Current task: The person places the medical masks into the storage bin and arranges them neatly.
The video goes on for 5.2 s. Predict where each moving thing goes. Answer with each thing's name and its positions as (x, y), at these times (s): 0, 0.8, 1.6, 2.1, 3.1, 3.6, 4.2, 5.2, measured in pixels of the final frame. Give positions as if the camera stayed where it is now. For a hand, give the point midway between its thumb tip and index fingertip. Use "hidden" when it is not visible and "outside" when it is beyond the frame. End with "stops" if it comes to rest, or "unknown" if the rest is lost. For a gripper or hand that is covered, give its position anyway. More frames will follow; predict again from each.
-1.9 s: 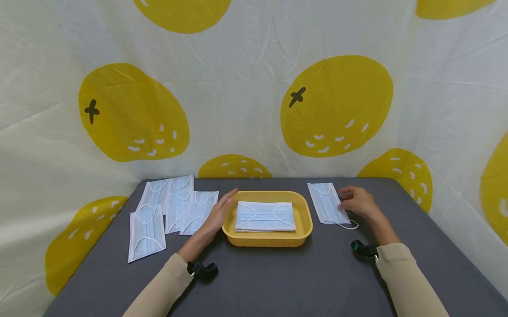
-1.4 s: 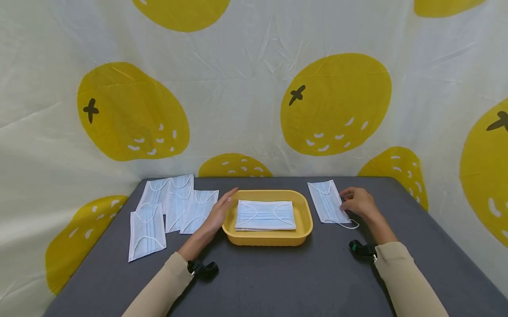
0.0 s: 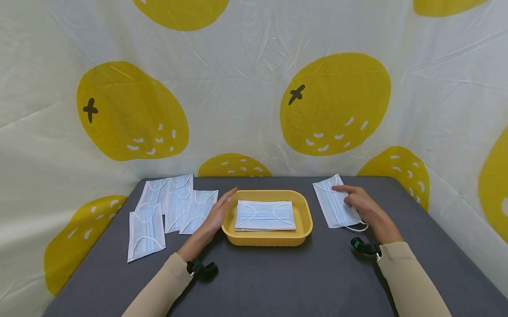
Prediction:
light blue medical mask: (337, 202) (336, 199) (336, 194) (334, 191) (325, 189) (320, 191) (308, 194) (277, 197)
right hand: (346, 197) (343, 195) (342, 191) (340, 188) (330, 185) (324, 185) (311, 187) (279, 192)

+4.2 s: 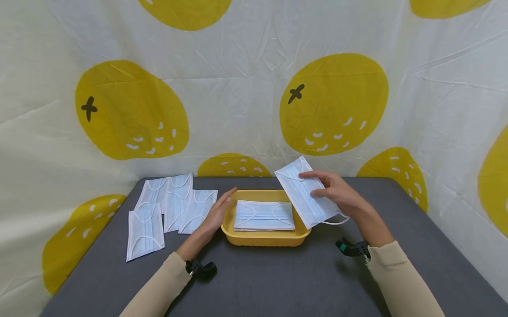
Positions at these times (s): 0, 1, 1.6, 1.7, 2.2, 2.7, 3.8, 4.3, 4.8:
light blue medical mask: (307, 192) (276, 195) (268, 206) (267, 208) (266, 211) stops
right hand: (310, 186) (279, 190) (269, 203) (269, 204) (267, 207) (265, 209) (268, 204) stops

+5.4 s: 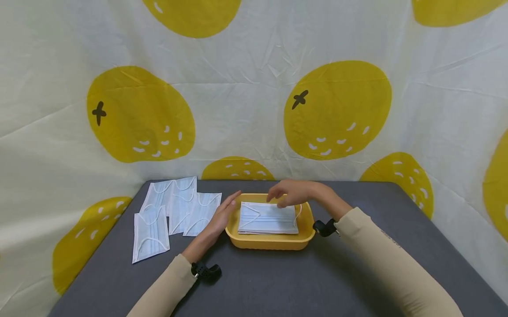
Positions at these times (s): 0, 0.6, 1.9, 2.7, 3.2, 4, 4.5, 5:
right hand: (277, 206) (305, 201) (302, 196) stops

